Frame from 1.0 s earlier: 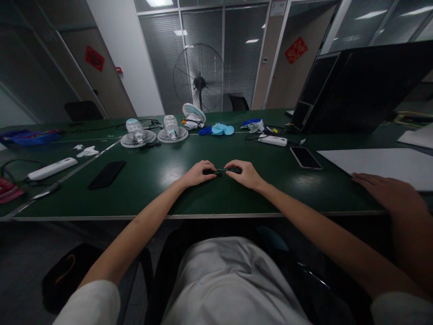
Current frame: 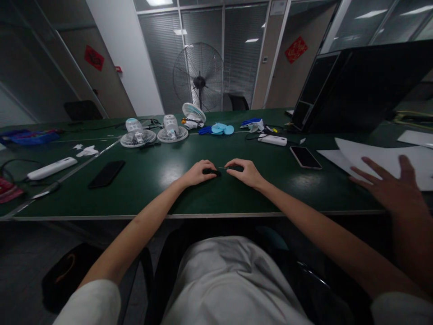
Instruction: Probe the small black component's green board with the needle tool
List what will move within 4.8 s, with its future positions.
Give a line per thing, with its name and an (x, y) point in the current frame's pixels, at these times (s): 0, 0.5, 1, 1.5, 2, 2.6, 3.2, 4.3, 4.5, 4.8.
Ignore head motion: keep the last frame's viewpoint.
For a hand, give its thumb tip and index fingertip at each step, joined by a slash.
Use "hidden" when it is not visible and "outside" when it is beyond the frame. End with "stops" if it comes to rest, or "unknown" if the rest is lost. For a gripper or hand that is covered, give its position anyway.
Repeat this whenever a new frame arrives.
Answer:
small round black component: (215, 172) (212, 174) (163, 165) (162, 166) (162, 166) (162, 166) (161, 167) (174, 168) (199, 169) (213, 171)
left hand: (216, 176)/(218, 174) (214, 176)/(217, 173) (165, 168)/(165, 165) (157, 170)/(154, 167) (158, 162)/(156, 161) (164, 164)/(162, 163) (162, 164)/(161, 162) (179, 167)/(179, 163) (202, 171)/(202, 168) (216, 176)/(219, 172)

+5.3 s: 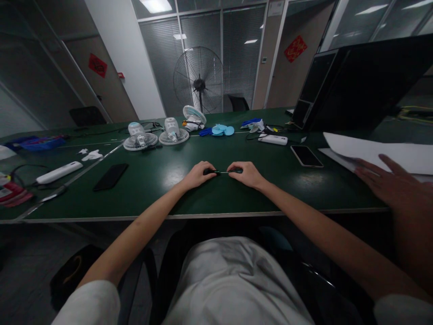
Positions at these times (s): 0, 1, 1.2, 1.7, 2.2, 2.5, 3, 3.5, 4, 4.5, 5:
small round black component: (212, 172) (216, 174) (216, 176) (169, 166) (165, 166) (168, 168) stops
left hand: (216, 176)/(217, 173) (218, 177)/(219, 175) (219, 179)/(221, 176) (170, 168)/(169, 164) (165, 169)/(164, 163) (165, 168)/(166, 168) (162, 167)/(161, 163) (160, 164)/(159, 162) (160, 164)/(159, 162) (170, 166)/(168, 166) (168, 167)/(166, 166)

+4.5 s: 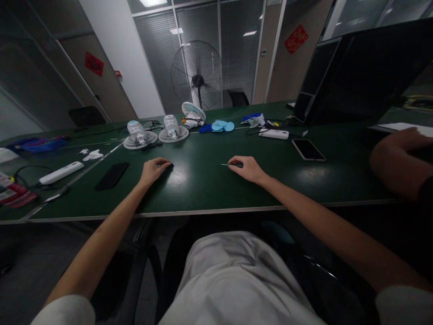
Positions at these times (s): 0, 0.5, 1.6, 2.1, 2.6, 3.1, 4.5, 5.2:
small round black component: (170, 166) (170, 167) (193, 168) (213, 168) (212, 170) (211, 169) (175, 163) (160, 162)
left hand: (170, 163)/(168, 163) (169, 165)/(167, 163) (191, 168)/(190, 167) (213, 171)/(212, 168) (214, 172)/(214, 169) (214, 171)/(214, 169) (181, 162)/(182, 160) (157, 160)/(155, 157)

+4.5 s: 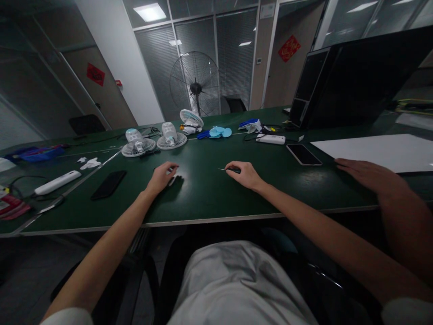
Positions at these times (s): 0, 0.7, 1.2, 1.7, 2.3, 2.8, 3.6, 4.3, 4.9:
small round black component: (172, 171) (158, 170) (158, 170) (159, 170) (171, 172) (217, 177) stops
left hand: (178, 169)/(179, 168) (155, 167)/(152, 164) (159, 167)/(156, 165) (159, 169)/(157, 167) (172, 170)/(170, 169) (220, 181)/(221, 177) stops

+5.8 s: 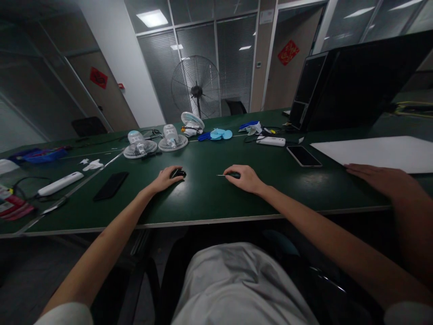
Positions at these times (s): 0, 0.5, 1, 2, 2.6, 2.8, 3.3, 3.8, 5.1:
small round black component: (181, 173) (181, 174) (182, 174) (183, 174) (182, 174) (184, 174) (216, 178) (214, 178) (168, 175)
left hand: (182, 178)/(182, 169) (175, 179)/(177, 178) (179, 179)/(180, 179) (182, 171)/(182, 168) (182, 173)/(181, 171) (184, 174)/(184, 172) (219, 182)/(220, 178) (218, 181)/(218, 178) (168, 178)/(166, 171)

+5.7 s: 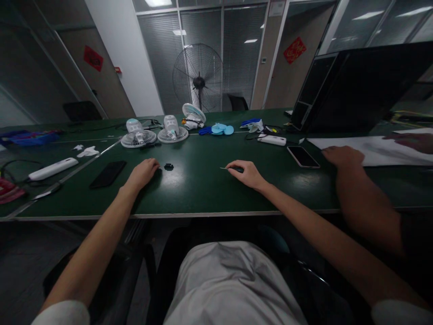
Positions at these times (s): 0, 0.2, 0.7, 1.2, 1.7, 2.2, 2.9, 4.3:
left hand: (160, 167)/(159, 167) (156, 163)/(156, 161) (158, 163)/(158, 162) (159, 164)/(157, 161) (168, 164)/(168, 161) stops

